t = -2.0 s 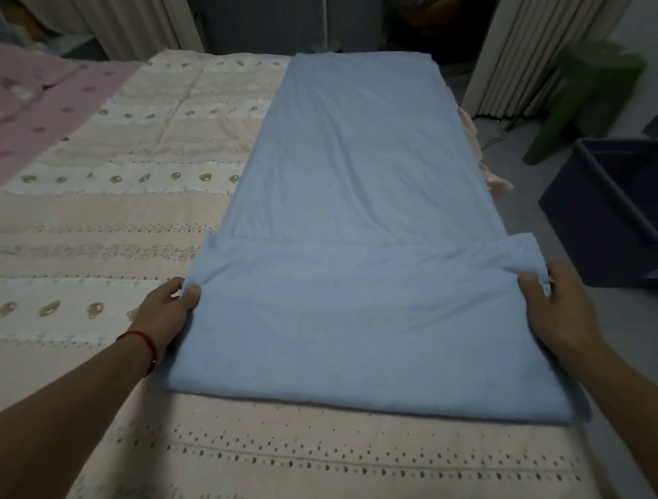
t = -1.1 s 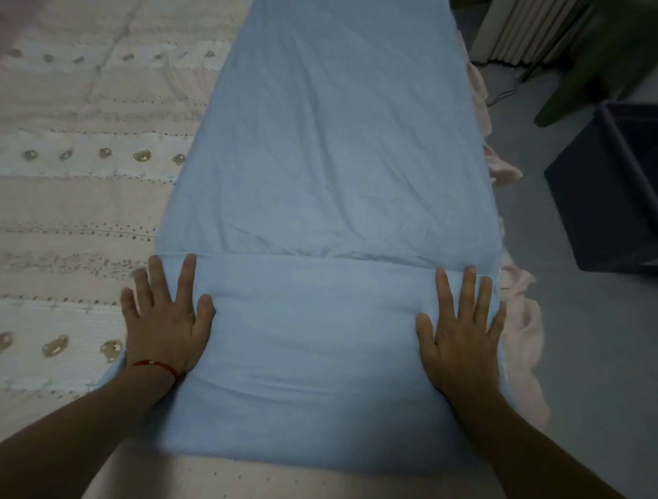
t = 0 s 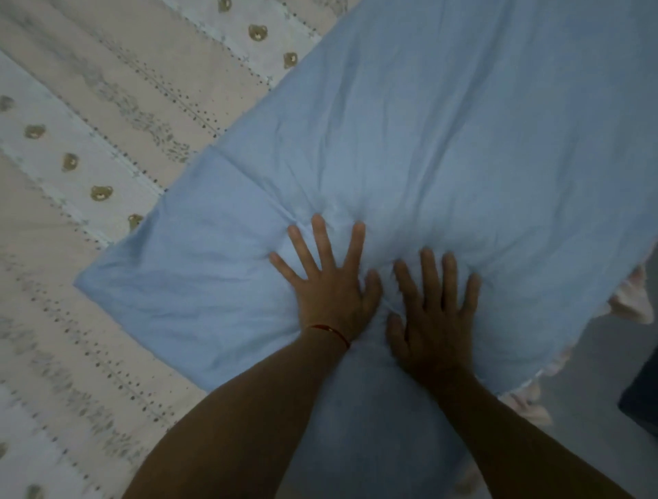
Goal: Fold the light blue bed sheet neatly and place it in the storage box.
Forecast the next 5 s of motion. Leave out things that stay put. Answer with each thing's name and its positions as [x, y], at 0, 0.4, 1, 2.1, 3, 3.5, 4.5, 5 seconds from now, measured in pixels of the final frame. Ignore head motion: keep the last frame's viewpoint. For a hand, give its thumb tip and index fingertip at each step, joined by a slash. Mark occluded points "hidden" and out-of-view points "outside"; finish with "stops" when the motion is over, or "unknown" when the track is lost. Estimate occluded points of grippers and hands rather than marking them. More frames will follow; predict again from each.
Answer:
light blue bed sheet: [432, 196] [416, 188] [403, 219] [617, 173] [604, 86] [522, 87] [603, 89] [528, 109]
left hand: [371, 271]/[353, 223] [369, 270]/[351, 226] [371, 268]/[345, 226] [348, 312]/[340, 277] [450, 276]/[387, 279] [361, 225]/[354, 236] [488, 318]/[474, 334] [411, 235]/[393, 254]
right hand: [396, 309]/[409, 261] [390, 311]/[404, 265] [392, 316]/[401, 265] [456, 275]/[429, 270] [573, 191]/[574, 195] [423, 41]/[424, 43] [565, 209]/[560, 167] [484, 206]/[470, 162]

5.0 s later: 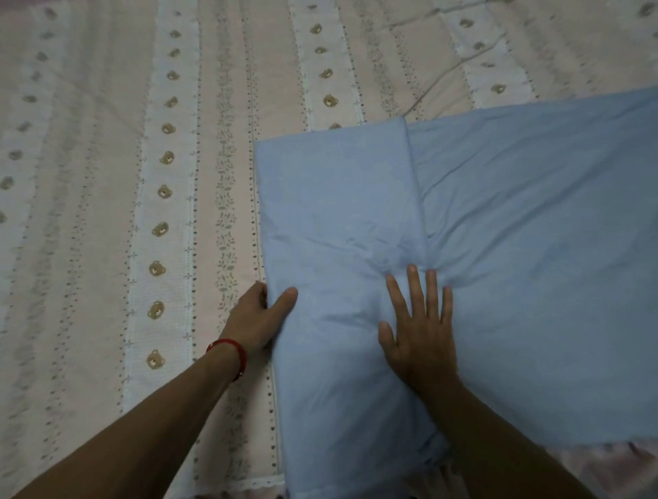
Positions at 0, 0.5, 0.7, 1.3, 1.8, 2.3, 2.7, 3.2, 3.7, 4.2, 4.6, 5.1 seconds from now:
light blue bed sheet: [458, 273] [512, 276] outside outside outside [635, 226] [593, 222] [607, 236] outside outside outside outside
left hand: [296, 287]/[283, 294] [341, 266]/[339, 259] [463, 229]/[456, 235] [534, 331]/[505, 294] [518, 294]/[450, 259] [452, 180]/[428, 196] [448, 180]/[412, 192] [488, 194]/[459, 217] [634, 190]/[593, 173] outside outside/[650, 237] [643, 193]/outside
right hand: [386, 321]/[398, 279] [388, 330]/[391, 282] [476, 306]/[455, 276] outside/[654, 336] outside [604, 157]/[625, 123] [537, 198]/[549, 161] [531, 196]/[543, 161] [657, 246]/[637, 215] outside outside outside

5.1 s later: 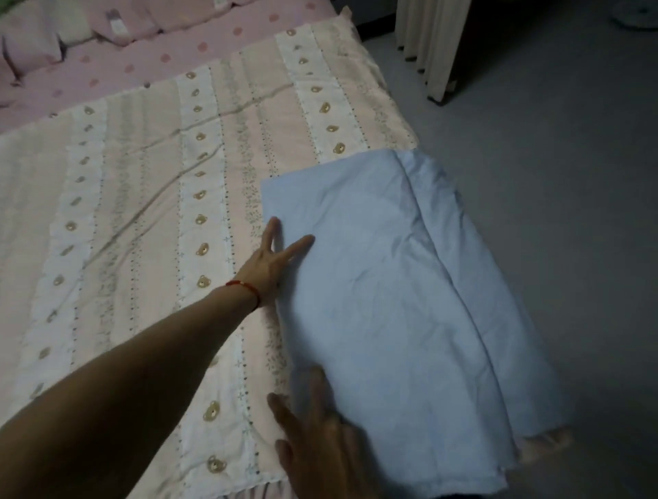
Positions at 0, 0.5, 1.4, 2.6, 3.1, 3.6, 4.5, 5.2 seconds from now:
light blue bed sheet: [401, 314] [410, 285] hidden outside outside [171, 334] [145, 313] [219, 305]
left hand: [278, 277]/[303, 232] [298, 232]/[310, 226] unknown
right hand: [273, 472]/[273, 408] [423, 428]/[403, 424] unknown

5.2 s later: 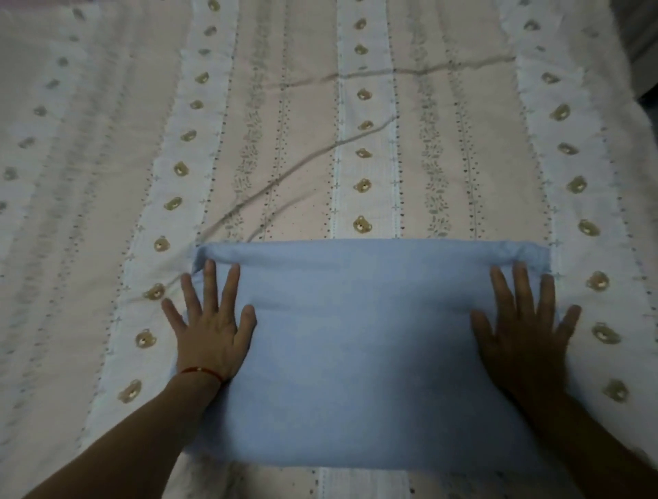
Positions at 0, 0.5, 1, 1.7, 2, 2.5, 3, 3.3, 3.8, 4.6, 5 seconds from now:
light blue bed sheet: [365, 350] [357, 355] [362, 355] [207, 419] [250, 355] [253, 364] [283, 447] hidden hidden outside outside
left hand: [252, 306]/[233, 272] [288, 284]/[278, 246] [411, 335]/[404, 286] [246, 361]/[287, 370] [188, 359]/[195, 361] [189, 362]/[170, 330] [204, 436]/[203, 379] outside unknown
right hand: [481, 315]/[503, 279] [407, 298]/[418, 258] [530, 343]/[588, 362] [254, 374]/[280, 323] [188, 402]/[193, 383] [307, 366]/[327, 319] [381, 420]/[371, 390] outside unknown

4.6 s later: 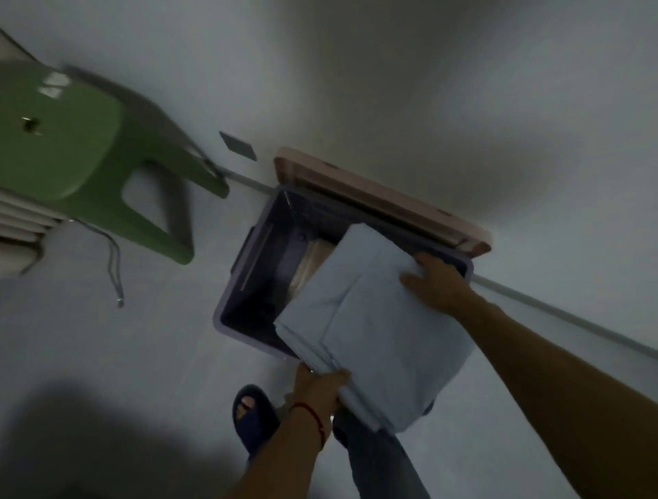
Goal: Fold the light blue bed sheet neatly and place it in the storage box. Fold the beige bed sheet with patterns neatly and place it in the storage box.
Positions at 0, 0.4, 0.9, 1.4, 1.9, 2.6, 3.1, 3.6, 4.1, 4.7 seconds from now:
light blue bed sheet: [372, 324] [355, 300] [351, 294] [350, 292] [351, 292] [361, 282] stops
left hand: [359, 374]/[338, 356] [343, 330]/[328, 318] [317, 280]/[319, 262] [323, 311]/[345, 264] [327, 308]/[338, 270] outside unknown
right hand: [400, 272]/[412, 257] [375, 264]/[383, 253] [383, 298]/[393, 299] [363, 335]/[375, 285] [358, 332]/[371, 286] outside/[142, 433] unknown

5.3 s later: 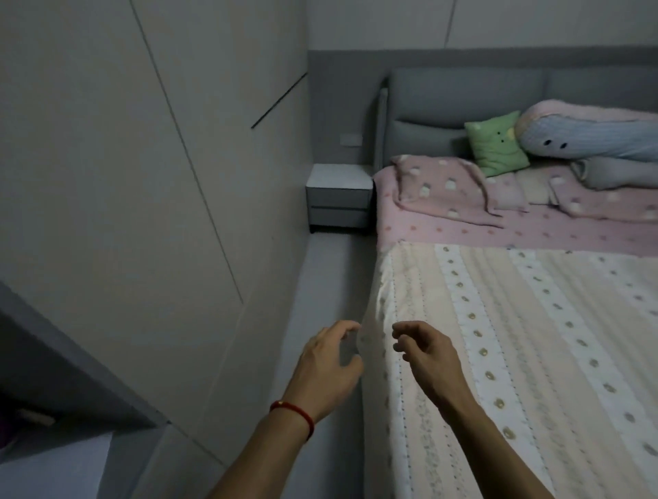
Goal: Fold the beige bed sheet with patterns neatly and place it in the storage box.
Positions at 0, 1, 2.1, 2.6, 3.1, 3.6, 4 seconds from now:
beige patterned bed sheet: [545, 355] [545, 355] [500, 225] [503, 220] [546, 293] [568, 341] [583, 315]
left hand: [358, 354]/[362, 325] [386, 231]/[390, 231] [403, 236]/[406, 241] [414, 237]/[421, 239] [411, 303]/[417, 308] [396, 311]/[399, 318] [443, 333]/[448, 338]
right hand: [401, 336]/[390, 326] [426, 237]/[420, 237] [407, 227]/[405, 228] [425, 226]/[414, 238] [426, 323]/[428, 328] [406, 405]/[404, 412] [407, 393]/[413, 391]

